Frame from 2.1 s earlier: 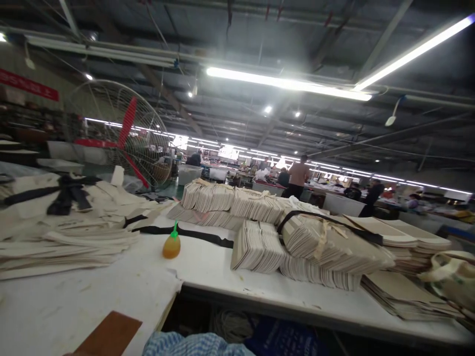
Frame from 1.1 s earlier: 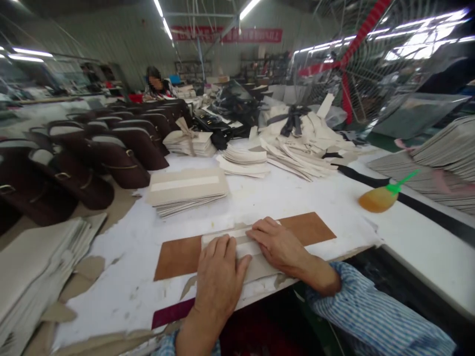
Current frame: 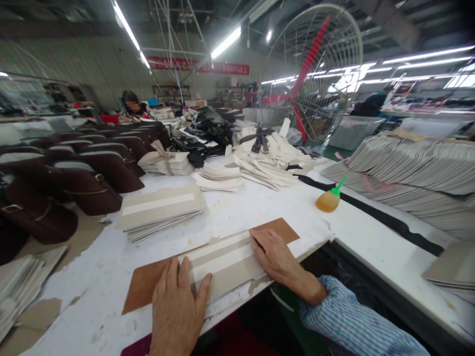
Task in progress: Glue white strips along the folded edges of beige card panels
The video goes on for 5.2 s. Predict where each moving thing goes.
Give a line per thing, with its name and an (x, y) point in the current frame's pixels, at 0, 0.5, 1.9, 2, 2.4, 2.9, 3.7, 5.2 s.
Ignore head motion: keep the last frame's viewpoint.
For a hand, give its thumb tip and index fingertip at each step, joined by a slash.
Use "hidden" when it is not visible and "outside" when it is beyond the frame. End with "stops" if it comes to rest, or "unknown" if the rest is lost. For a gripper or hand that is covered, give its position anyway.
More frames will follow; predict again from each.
beige card panel with folded edge and white strips: (223, 265) (227, 253) (242, 209) stops
beige tabbed card panel with white strip: (160, 205) (160, 205) (160, 205) (160, 205) (157, 207) (162, 207) (210, 274) (214, 263)
left hand: (206, 276)/(185, 259) (188, 273)/(178, 250) (205, 274)/(205, 258) (206, 274)/(205, 258) (208, 277)/(207, 259) (208, 278)/(207, 260) (235, 323)/(244, 315) (218, 288)/(225, 297)
right hand: (255, 245)/(247, 234) (248, 226)/(247, 217) (222, 200)/(220, 197) (203, 204)/(200, 199) (185, 215)/(191, 212) (190, 209)/(190, 211) (257, 274)/(245, 272) unknown

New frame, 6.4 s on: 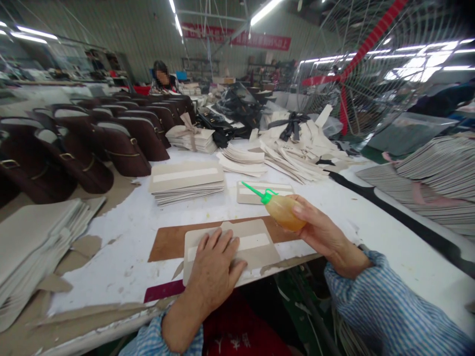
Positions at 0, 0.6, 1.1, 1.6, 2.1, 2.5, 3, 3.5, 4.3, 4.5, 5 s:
amber glue bottle with green nozzle: (286, 212) (250, 215) (220, 219) (213, 219) (206, 214) (208, 213) (205, 213) (215, 210) (232, 208) (235, 206) (240, 205)
right hand: (289, 208)/(286, 203) (242, 223)/(250, 205) (215, 227)/(222, 214) (210, 226)/(212, 213) (203, 219)/(204, 210) (208, 217)/(208, 210) (205, 217)/(205, 208) (216, 215)/(214, 207) (232, 214)/(232, 206) (233, 214)/(234, 205) (237, 213)/(240, 205)

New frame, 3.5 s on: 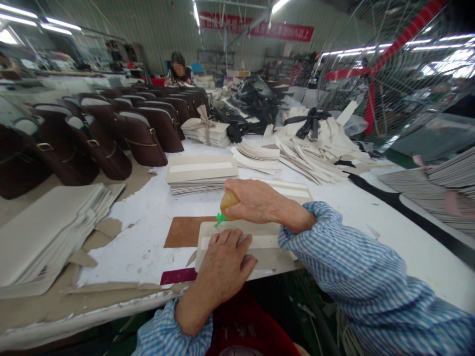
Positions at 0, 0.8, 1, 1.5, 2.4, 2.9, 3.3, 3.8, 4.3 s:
amber glue bottle with green nozzle: (231, 203) (248, 201) (251, 200) (255, 199) (302, 203) (310, 207) (335, 206) (406, 198) (376, 211)
left hand: (253, 259)/(252, 239) (253, 258)/(252, 239) (252, 258)/(252, 239) (252, 258)/(252, 239) (248, 256)/(250, 238) (248, 255)/(250, 237) (244, 252)/(248, 237) (241, 250)/(245, 236) (243, 253)/(248, 238)
right hand: (231, 208)/(229, 200) (248, 208)/(247, 200) (248, 208)/(249, 199) (252, 207)/(255, 200) (297, 207)/(301, 202) (304, 209)/(308, 205) (338, 199)/(330, 195) (401, 197)/(407, 197) (376, 215)/(385, 216)

